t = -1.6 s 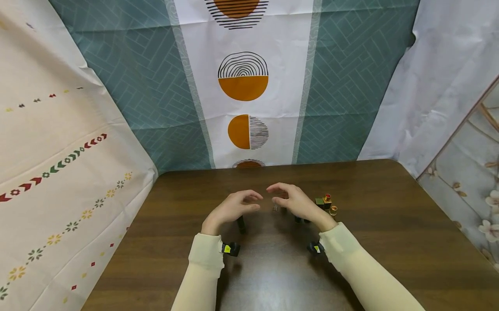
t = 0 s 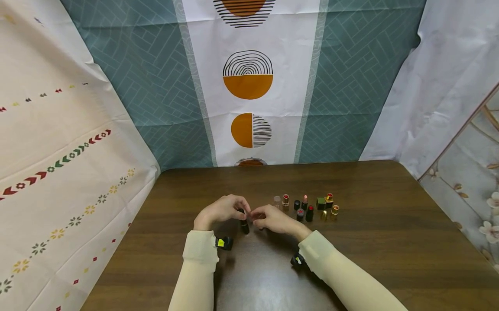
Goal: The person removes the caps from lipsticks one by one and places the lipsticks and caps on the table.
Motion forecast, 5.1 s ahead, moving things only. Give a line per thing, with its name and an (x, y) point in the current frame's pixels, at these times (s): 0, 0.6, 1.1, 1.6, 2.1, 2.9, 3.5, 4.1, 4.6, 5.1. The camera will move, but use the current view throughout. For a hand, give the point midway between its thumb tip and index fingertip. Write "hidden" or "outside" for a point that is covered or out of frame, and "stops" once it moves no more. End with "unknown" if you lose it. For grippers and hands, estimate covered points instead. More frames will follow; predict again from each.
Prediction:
black lipstick cap: (242, 219) (248, 207) (253, 198) (253, 197) (255, 194) (255, 192) (258, 189) (242, 179) (256, 189) (266, 197)
gold lipstick tube with black base: (246, 229) (251, 219) (256, 208) (257, 206) (259, 203) (259, 200) (263, 197) (261, 198) (269, 189) (276, 189)
left hand: (245, 216) (249, 198) (254, 188) (252, 186) (254, 185) (254, 180) (255, 178) (241, 170) (253, 178) (266, 187)
right hand: (249, 221) (247, 216) (251, 208) (251, 207) (253, 202) (254, 200) (257, 198) (261, 201) (267, 194) (276, 193)

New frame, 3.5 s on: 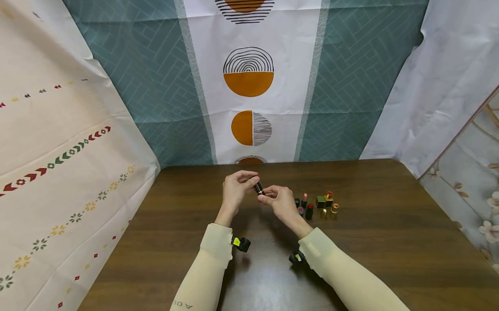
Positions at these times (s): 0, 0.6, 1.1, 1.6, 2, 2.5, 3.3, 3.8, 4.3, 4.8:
black lipstick cap: (258, 187) (242, 178) (255, 187) (266, 195) (271, 199) (275, 203) (277, 208) (277, 208) (277, 210) hidden
gold lipstick tube with black base: (263, 195) (261, 196) (269, 187) (276, 187) (283, 187) (286, 196) (287, 203) (287, 205) (286, 208) hidden
left hand: (255, 176) (241, 168) (253, 176) (266, 185) (273, 190) (279, 198) (280, 205) (280, 206) (279, 209) unknown
right hand: (256, 196) (261, 199) (267, 192) (275, 191) (281, 191) (282, 200) (283, 208) (282, 210) (282, 212) unknown

